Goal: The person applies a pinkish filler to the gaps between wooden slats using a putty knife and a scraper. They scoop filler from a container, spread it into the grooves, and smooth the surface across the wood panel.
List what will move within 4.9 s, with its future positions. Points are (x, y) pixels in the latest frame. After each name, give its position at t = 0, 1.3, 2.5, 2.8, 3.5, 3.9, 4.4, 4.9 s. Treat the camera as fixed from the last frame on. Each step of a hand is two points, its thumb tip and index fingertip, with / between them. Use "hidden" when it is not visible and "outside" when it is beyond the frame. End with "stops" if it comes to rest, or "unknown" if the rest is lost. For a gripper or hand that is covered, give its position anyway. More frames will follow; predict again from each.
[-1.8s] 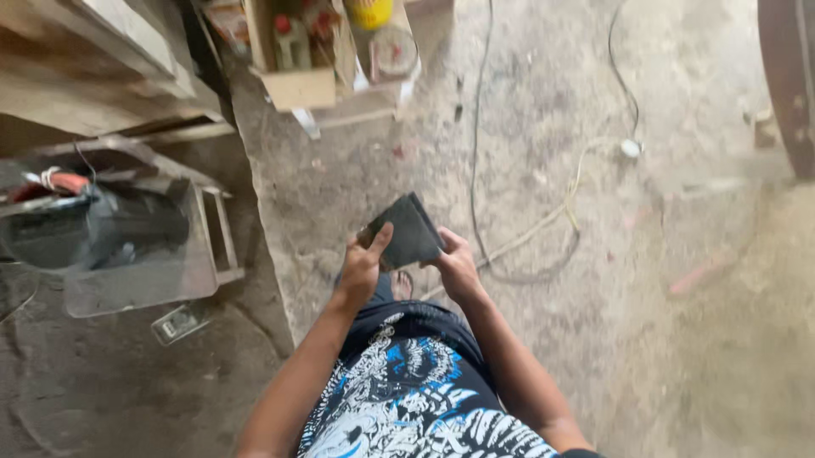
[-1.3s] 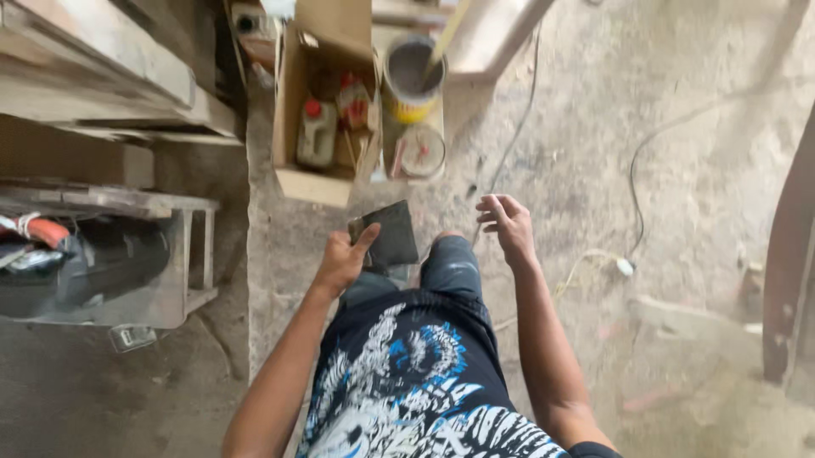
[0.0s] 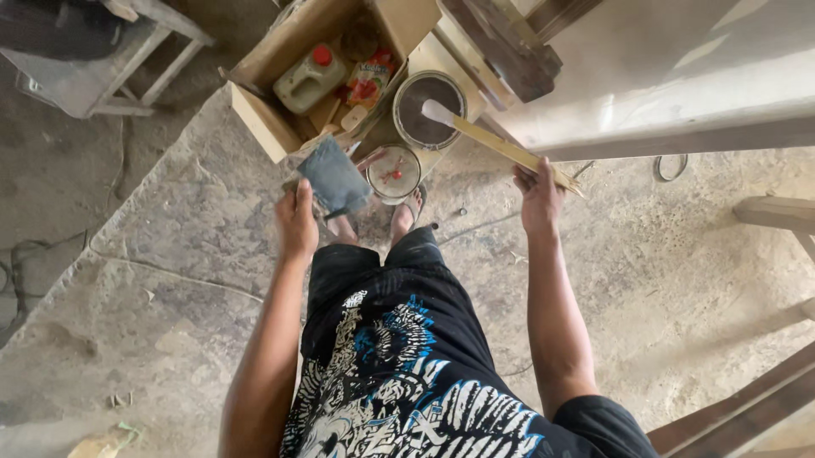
wide dark metal scraper: (331, 176) (413, 96) (378, 225) (419, 262) (359, 263) (382, 283) (380, 282) (316, 285)
blue-gray metal putty knife: (341, 210) (421, 134) (363, 197) (420, 218) (409, 172) (407, 182) (405, 185) (349, 237)
long wooden stirring stick: (499, 145) (484, 199) (473, 112) stops
left hand: (305, 177)/(317, 197) (389, 80)/(400, 108) (347, 216)/(360, 209) (387, 238)/(368, 211) (341, 266)/(352, 268) (365, 283)/(377, 293) (362, 281)/(377, 287) (294, 295)/(315, 292)
right hand: (546, 161)/(533, 160) (487, 254)/(490, 233) (440, 182)/(444, 187) (426, 229)/(422, 216) (422, 186)/(407, 173) (416, 187)/(402, 173) (410, 190)/(400, 177) (354, 242)/(342, 228)

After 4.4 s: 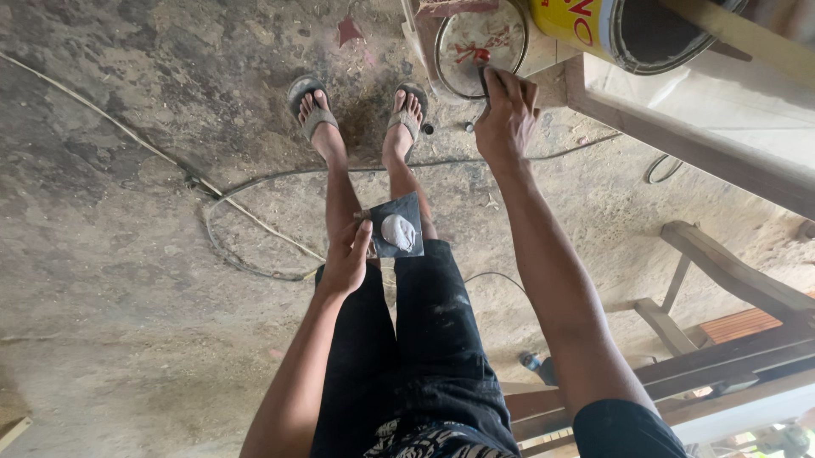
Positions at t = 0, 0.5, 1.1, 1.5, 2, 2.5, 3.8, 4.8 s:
wide dark metal scraper: (391, 228) (318, 234) outside hidden hidden hidden hidden hidden
blue-gray metal putty knife: (485, 84) (481, 213) hidden hidden hidden hidden hidden hidden
left hand: (368, 218)/(380, 230) (268, 242)/(306, 238) unknown
right hand: (489, 98)/(486, 67) (491, 231)/(473, 187) unknown

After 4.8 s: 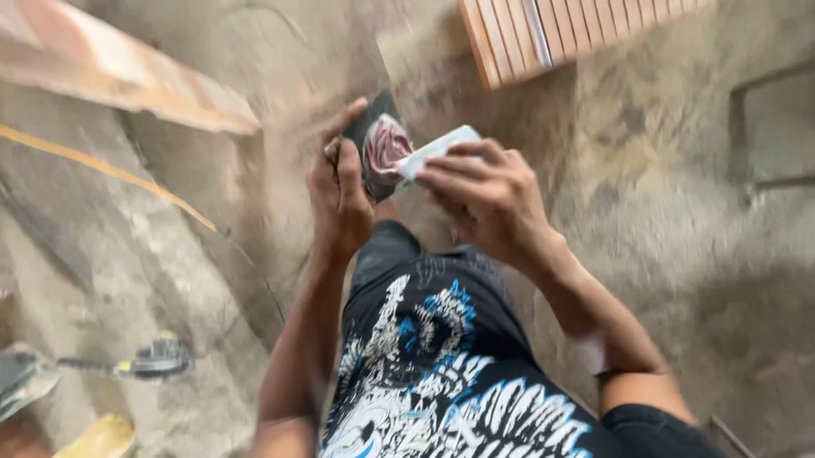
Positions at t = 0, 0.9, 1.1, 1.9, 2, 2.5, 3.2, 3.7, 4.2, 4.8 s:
wide dark metal scraper: (374, 146) outside outside outside outside outside outside outside outside hidden
blue-gray metal putty knife: (439, 151) outside outside outside outside outside outside outside outside hidden
left hand: (345, 138)/(363, 102) outside outside outside outside outside outside outside outside unknown
right hand: (422, 180)/(416, 159) outside outside outside outside outside outside outside outside unknown

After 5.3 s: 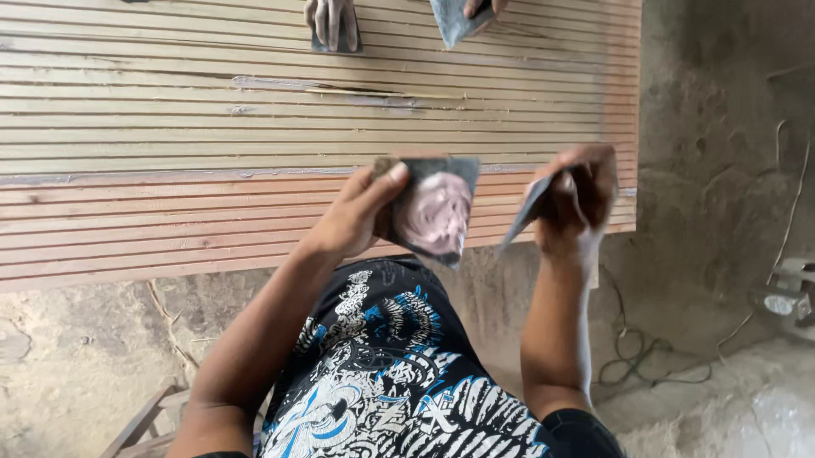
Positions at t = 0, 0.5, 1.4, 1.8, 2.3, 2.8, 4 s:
wide dark metal scraper: (430, 207) (427, 215) (409, 183) (395, 170) (402, 182) (409, 186) (300, 126)
blue-gray metal putty knife: (530, 210) (509, 209) (434, 197) (415, 217) (459, 205) (476, 162) (440, 208)
left hand: (402, 172)/(435, 172) (402, 181)/(426, 188) (415, 157)/(407, 180) (384, 147)/(388, 145) (368, 178)/(393, 140) (385, 152)/(391, 183) (262, 113)/(295, 98)
right hand: (558, 180)/(556, 169) (494, 194)/(520, 169) (433, 227)/(414, 215) (420, 240)/(391, 224) (461, 254)/(455, 228) (478, 191)/(450, 168) (452, 242)/(420, 229)

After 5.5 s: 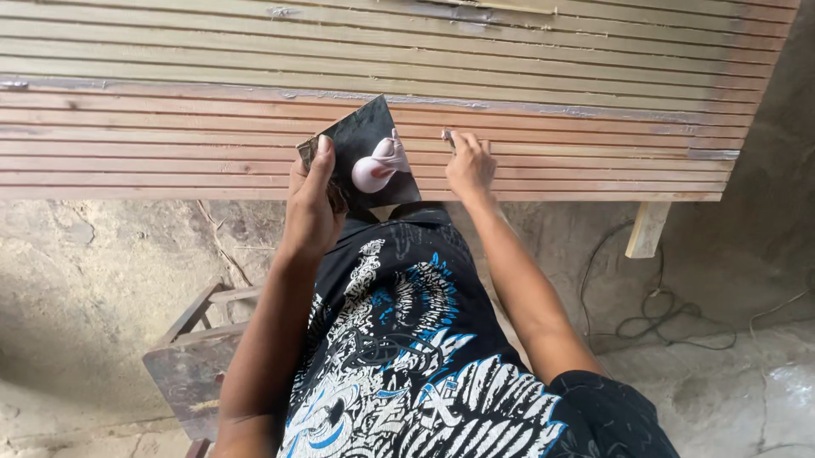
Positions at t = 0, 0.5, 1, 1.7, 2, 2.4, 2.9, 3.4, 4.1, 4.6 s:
wide dark metal scraper: (364, 155) (358, 162) (347, 167) (410, 156) (424, 144) (408, 117) (440, 144) (437, 156) (407, 138) (369, 141)
blue-gray metal putty knife: (452, 141) (456, 140) (449, 136) (474, 165) (446, 181) (448, 181) (508, 183) (477, 176) (441, 194) (489, 225)
left hand: (323, 136)/(353, 134) (320, 148)/(348, 146) (312, 150)/(341, 146) (394, 128)/(418, 116) (415, 116)/(430, 111) (395, 87)/(413, 69) (410, 127)/(444, 91) (435, 126)/(451, 132) (379, 126)/(413, 124) (371, 92)/(397, 101)
right hand: (458, 151)/(452, 133) (464, 145)/(451, 137) (463, 138)/(445, 132) (478, 176)/(451, 146) (455, 190)/(423, 163) (450, 209)/(428, 188) (487, 213)/(484, 184) (452, 219)/(436, 186) (397, 244)/(415, 224) (467, 252)/(484, 228)

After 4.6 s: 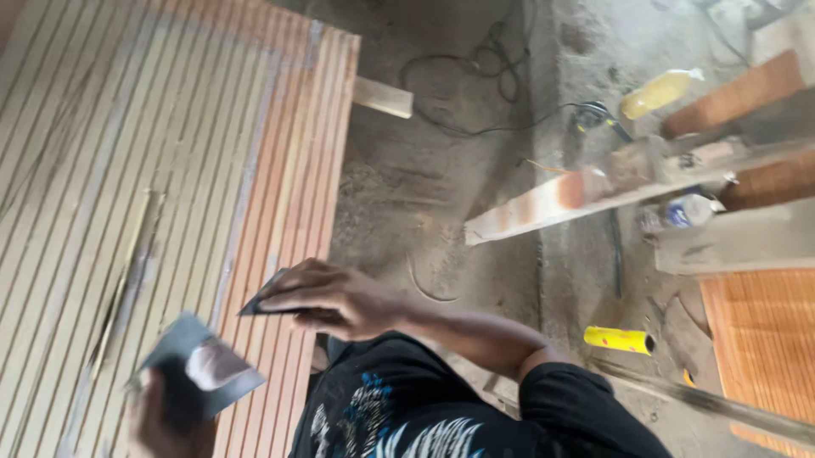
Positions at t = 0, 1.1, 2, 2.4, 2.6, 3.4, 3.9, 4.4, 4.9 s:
wide dark metal scraper: (197, 373) (152, 341) (195, 319) (146, 311) (118, 300) (65, 330) (98, 331) (102, 330) (98, 337)
blue-gray metal putty knife: (270, 296) (157, 228) (168, 217) (163, 220) (142, 226) (151, 243) (151, 246) (149, 249) (147, 256)
left hand: (142, 370)/(168, 339) (122, 355)/(136, 337) (173, 327)/(193, 312) (122, 317)/(141, 300) (93, 305)/(113, 289) (39, 347)/(54, 331) (73, 346)/(83, 328) (77, 344)/(86, 326) (74, 353)/(85, 333)
right hand: (295, 317)/(268, 303) (170, 251)/(144, 237) (181, 235)/(157, 228) (178, 236)/(154, 229) (163, 243)/(140, 235) (165, 266)/(142, 255) (164, 268)/(145, 255) (161, 273)/(143, 260) (158, 279)/(141, 266)

